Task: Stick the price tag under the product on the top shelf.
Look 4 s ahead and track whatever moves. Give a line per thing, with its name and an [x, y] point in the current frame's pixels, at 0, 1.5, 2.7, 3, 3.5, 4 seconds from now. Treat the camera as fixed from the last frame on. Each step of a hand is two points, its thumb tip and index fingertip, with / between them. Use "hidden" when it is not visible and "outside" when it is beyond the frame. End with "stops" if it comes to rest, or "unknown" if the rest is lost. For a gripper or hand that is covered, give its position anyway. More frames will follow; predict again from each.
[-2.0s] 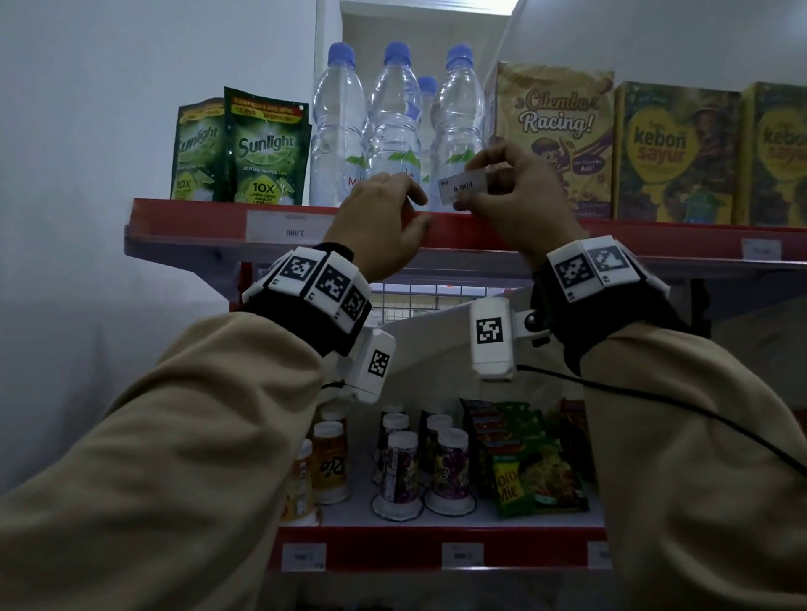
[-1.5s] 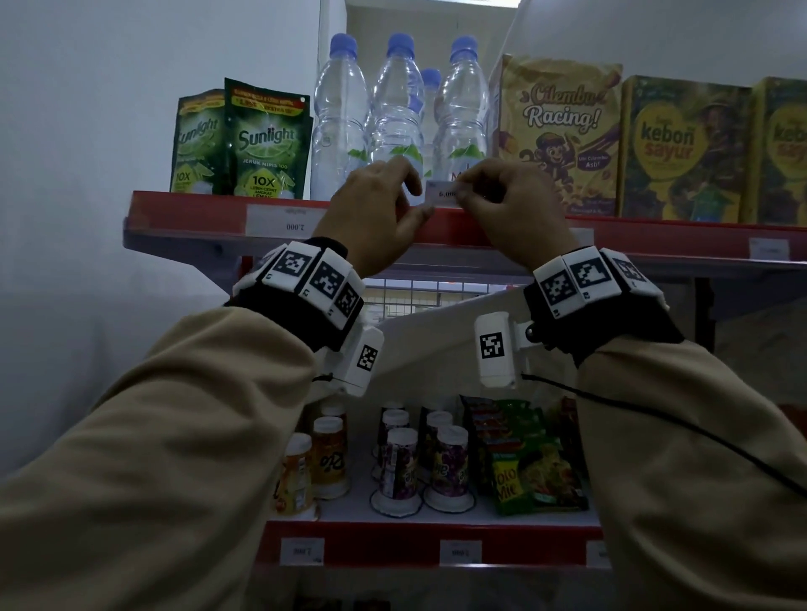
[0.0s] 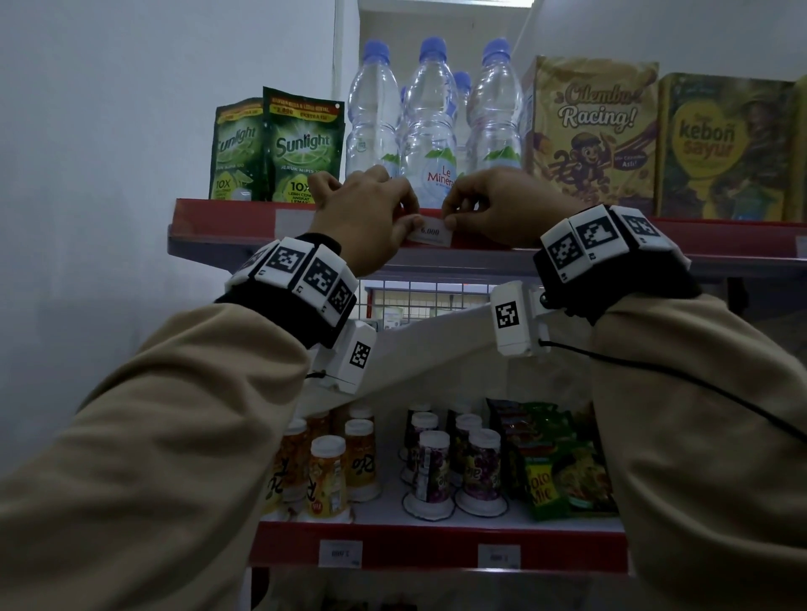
wide white 2.000 price tag: [295, 224] [322, 227] [322, 167] [322, 185] [285, 189] [288, 212]
left hand: [424, 213]/[414, 211] [302, 229]/[294, 194] [283, 177]/[276, 176] [282, 190]/[277, 185] [240, 208]/[225, 146] [249, 198]/[243, 191]
right hand: [447, 220]/[444, 215] [339, 228]/[342, 203] [302, 177]/[321, 146] [318, 163]/[321, 152] [297, 187]/[295, 170] [295, 203]/[299, 192]

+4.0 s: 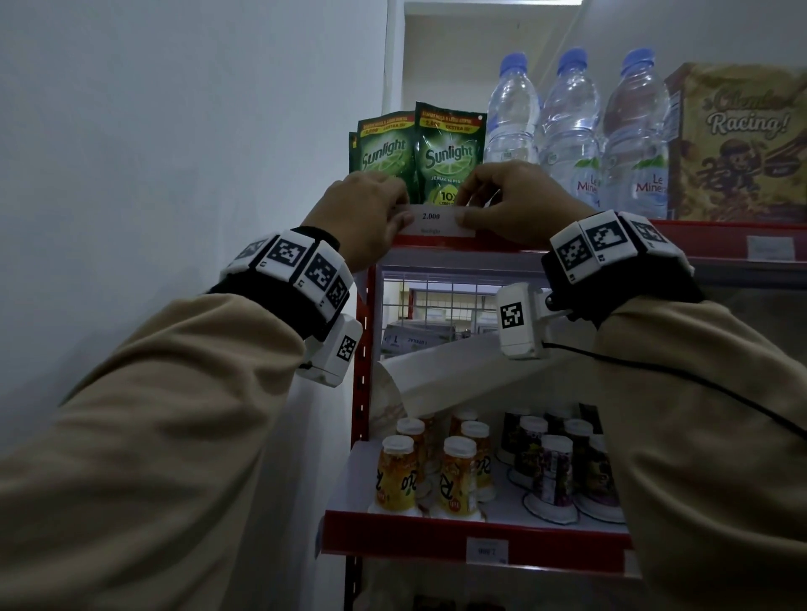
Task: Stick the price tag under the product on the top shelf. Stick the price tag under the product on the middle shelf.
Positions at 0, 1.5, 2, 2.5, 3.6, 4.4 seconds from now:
small white 2.000 price tag: [487, 551] [487, 551] [487, 551] hidden [485, 553] [475, 518]
left hand: [412, 209]/[400, 202] [400, 243]/[396, 212] [406, 413]/[400, 374] [380, 572]/[334, 507] [448, 563]/[456, 529] [453, 545]/[452, 521]
right hand: [457, 213]/[458, 202] [472, 240]/[479, 230] [457, 417]/[459, 411] [459, 577]/[457, 531] [518, 558]/[506, 535] [489, 514]/[494, 505]

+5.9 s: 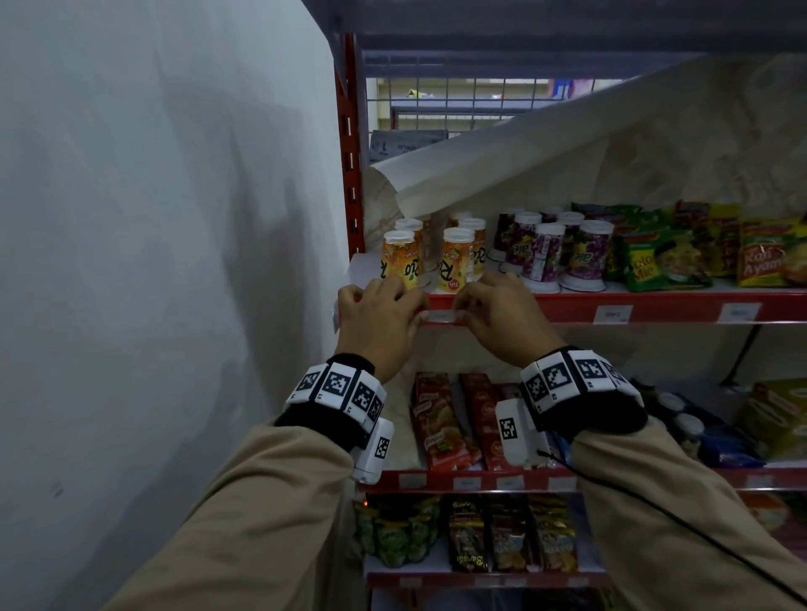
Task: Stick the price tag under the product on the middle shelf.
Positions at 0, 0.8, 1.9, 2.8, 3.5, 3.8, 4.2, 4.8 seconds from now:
left hand: [423, 309]/[420, 305] [413, 309]/[417, 302] [594, 314]/[584, 296] [591, 301]/[579, 301] [589, 309]/[583, 302] [587, 309]/[580, 307] stops
right hand: [459, 313]/[455, 308] [473, 316]/[472, 303] [619, 319]/[623, 303] [622, 301]/[621, 292] [622, 304]/[619, 300] [622, 309]/[615, 307] [622, 311]/[615, 308] [624, 311]/[629, 305]

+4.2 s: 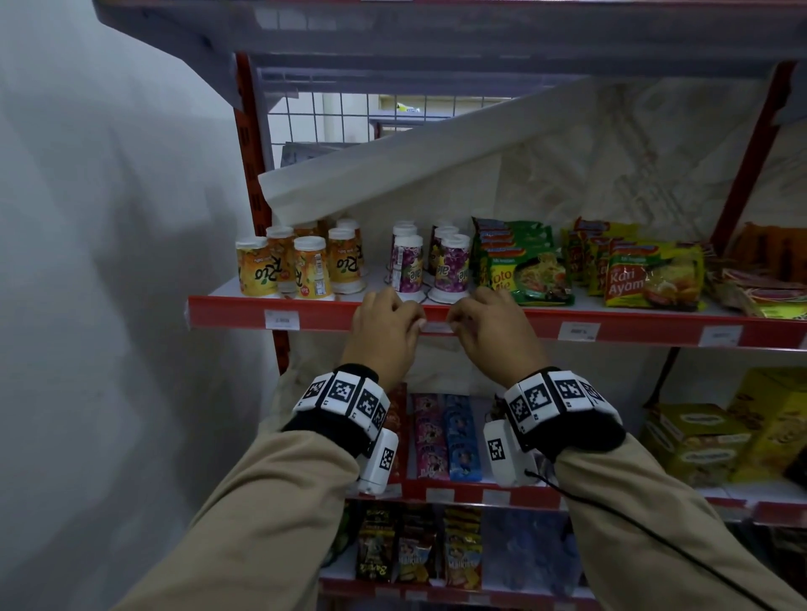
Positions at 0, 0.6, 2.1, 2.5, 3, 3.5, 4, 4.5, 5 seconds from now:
small white 5.000 price tag: [579, 331] [579, 331] [565, 330] [579, 308] [578, 296] [547, 320] [546, 331] stops
left hand: [418, 317]/[414, 318] [418, 315]/[411, 313] [551, 330]/[545, 325] [564, 315]/[545, 309] [541, 326]/[537, 312] [534, 318]/[529, 316] [534, 320]/[523, 320] [535, 320]/[522, 317] [531, 319]/[521, 314]
right hand: [454, 323]/[452, 320] [458, 324]/[461, 317] [574, 330]/[577, 324] [584, 311]/[600, 290] [597, 291]/[594, 289] [562, 313]/[560, 310] [567, 326]/[564, 324] [568, 326]/[565, 324] [566, 326]/[571, 319]

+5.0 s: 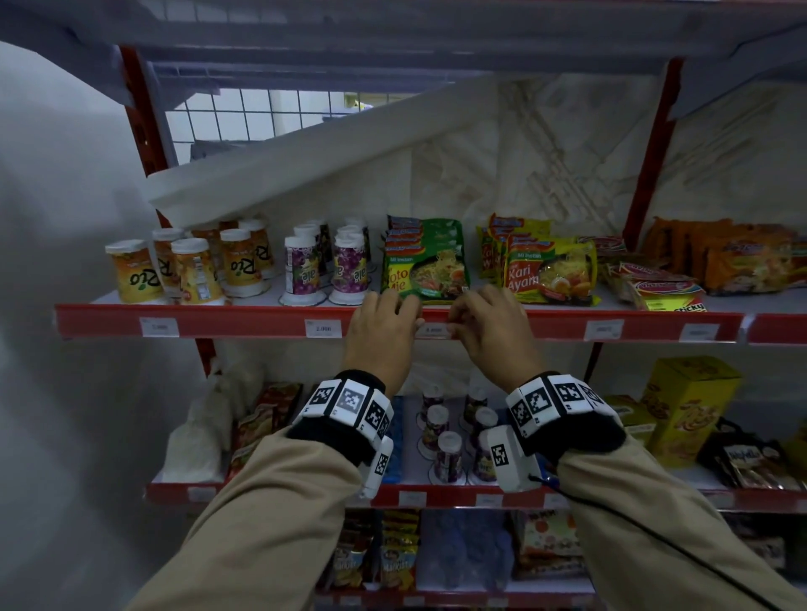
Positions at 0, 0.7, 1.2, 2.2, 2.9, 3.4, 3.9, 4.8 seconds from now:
small white price tag: [604, 330] [604, 330] [604, 330] [596, 333] [590, 312] [579, 313] [578, 328] [571, 332]
left hand: [415, 319]/[408, 314] [484, 321]/[475, 303] [543, 336]/[543, 318] [573, 333]/[567, 329] [575, 310]/[559, 313] [569, 317]/[556, 296] [563, 329]/[554, 326] [554, 315]/[544, 318]
right hand: [451, 325]/[456, 318] [534, 334]/[544, 318] [580, 336]/[593, 320] [604, 335]/[604, 326] [597, 307]/[600, 291] [594, 310]/[593, 311] [588, 326]/[586, 319] [592, 328]/[589, 322]

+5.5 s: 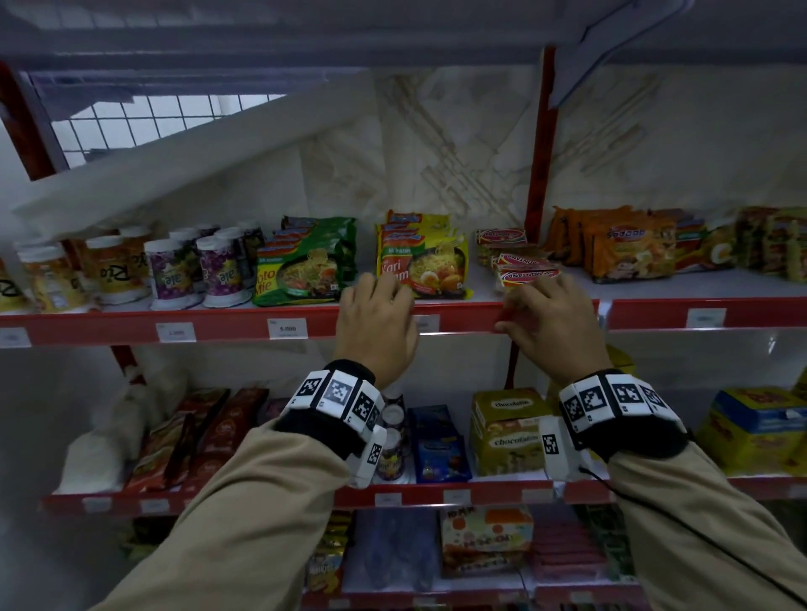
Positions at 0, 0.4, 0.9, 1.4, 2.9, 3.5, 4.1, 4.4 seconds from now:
small white 10.000 price tag: [557, 321] [557, 321] [546, 318] [553, 306] [546, 324] [545, 323] [547, 321] hidden
left hand: [411, 319]/[401, 310] [509, 327]/[524, 296] [521, 337]/[529, 312] [549, 307]/[531, 305] [536, 321]/[526, 312] [521, 321]/[526, 305] [526, 326]/[522, 309] [577, 334]/[566, 306]
right hand: [497, 328]/[508, 311] [550, 326]/[565, 306] [552, 318]/[556, 313] [564, 309]/[574, 294] [570, 319]/[564, 314] [572, 321]/[570, 310] [571, 321]/[582, 314] [599, 319]/[611, 309]

